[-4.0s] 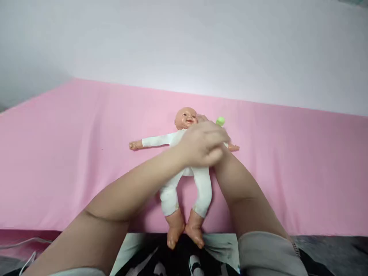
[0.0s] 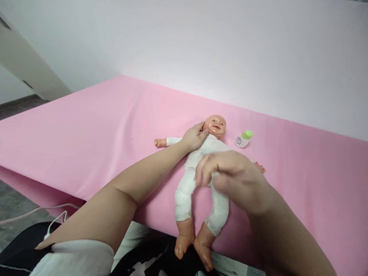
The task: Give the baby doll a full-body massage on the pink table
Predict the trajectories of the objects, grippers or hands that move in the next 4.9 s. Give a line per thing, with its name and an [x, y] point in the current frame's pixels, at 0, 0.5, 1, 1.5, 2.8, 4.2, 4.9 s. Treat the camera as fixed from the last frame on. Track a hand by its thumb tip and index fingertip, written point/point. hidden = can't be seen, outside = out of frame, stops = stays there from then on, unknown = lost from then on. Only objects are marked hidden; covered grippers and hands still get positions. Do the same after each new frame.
baby doll in white outfit: [204, 156] [207, 165] [207, 165] [206, 163] [208, 165] [212, 163] [212, 163]
right hand: [207, 176]/[202, 182] [226, 127]/[229, 141] [212, 135]/[224, 125] [220, 133]/[224, 125] unknown

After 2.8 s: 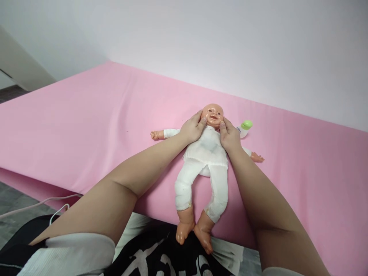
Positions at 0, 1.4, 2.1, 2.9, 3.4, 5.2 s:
left hand: [207, 117]/[204, 111] [211, 123]/[208, 113] [205, 117]/[205, 112] [207, 117]/[206, 112] [213, 123]/[210, 116] [208, 117]/[208, 114]

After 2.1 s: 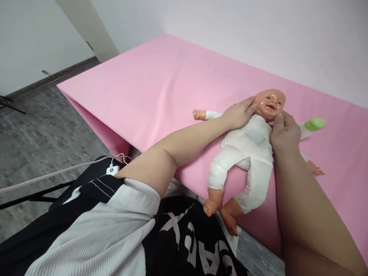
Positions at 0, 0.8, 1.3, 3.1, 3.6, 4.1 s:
left hand: [259, 104]/[258, 98] [263, 104]/[259, 99] [268, 113]/[265, 104] [262, 105]/[261, 102] [260, 112]/[257, 100] [253, 112]/[254, 102]
right hand: [276, 117]/[274, 111] [282, 113]/[271, 113] [265, 116]/[273, 113] [282, 113]/[273, 115] [275, 117]/[273, 116] [290, 128]/[288, 121]

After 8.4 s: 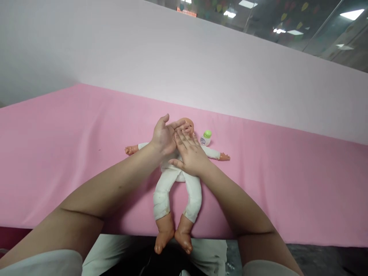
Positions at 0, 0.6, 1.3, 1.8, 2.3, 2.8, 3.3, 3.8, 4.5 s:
baby doll in white outfit: [178, 169] [178, 169] [178, 169] [176, 165] [179, 158] [178, 161] [180, 161] [178, 162] [175, 160]
left hand: [169, 114]/[185, 119] [161, 105]/[188, 113] [163, 105]/[192, 117] [176, 146]/[174, 147] [174, 149]/[177, 145] [172, 148]/[176, 145] [185, 187]/[196, 179] [176, 148]/[177, 139] [174, 147]/[176, 140]
right hand: [167, 160]/[174, 133] [156, 173]/[162, 139] [159, 171]/[164, 140] [181, 162]/[176, 150] [166, 204]/[158, 180] [184, 160]/[182, 147] [198, 154]/[191, 142] [194, 154]/[189, 143] [174, 183]/[168, 164]

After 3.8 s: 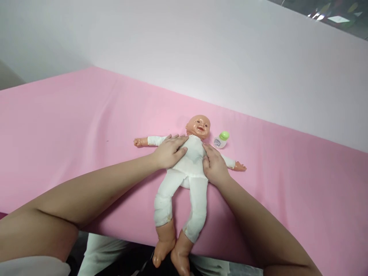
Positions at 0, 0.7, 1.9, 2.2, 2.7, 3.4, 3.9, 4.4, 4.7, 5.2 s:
left hand: [187, 148]/[188, 137] [185, 147]/[188, 138] [186, 151]/[191, 140] [181, 143]/[183, 139] [183, 146]/[184, 139] [198, 207]/[210, 196] [188, 151]/[192, 140] [183, 144]/[187, 139] [184, 145]/[187, 139] [172, 147]/[174, 138]
right hand: [206, 157]/[202, 144] [183, 190]/[178, 166] [204, 153]/[201, 143] [184, 186]/[175, 171] [190, 170]/[187, 152] [212, 158]/[207, 148] [212, 159]/[206, 147] [181, 199]/[167, 186] [195, 162]/[194, 144] [214, 158]/[217, 151]

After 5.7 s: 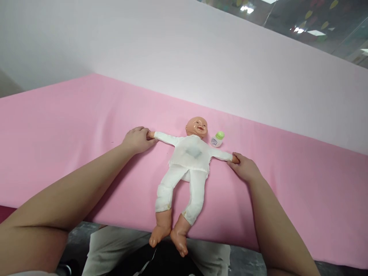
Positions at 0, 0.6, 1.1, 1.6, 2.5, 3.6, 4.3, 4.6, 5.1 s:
left hand: [158, 140]/[151, 136] [155, 136]/[150, 125] [154, 132]/[152, 128] [154, 132]/[153, 129] [152, 132]/[155, 131] [156, 134]/[156, 130] [155, 133]/[156, 131] [156, 135]/[156, 131] [153, 130]/[155, 132]
right hand: [229, 162]/[232, 154] [237, 159]/[239, 151] [230, 154]/[232, 150] [231, 155]/[233, 150] [233, 150]/[233, 151] [232, 156]/[231, 150] [232, 152]/[231, 153] [230, 155]/[232, 154] [233, 149]/[231, 155]

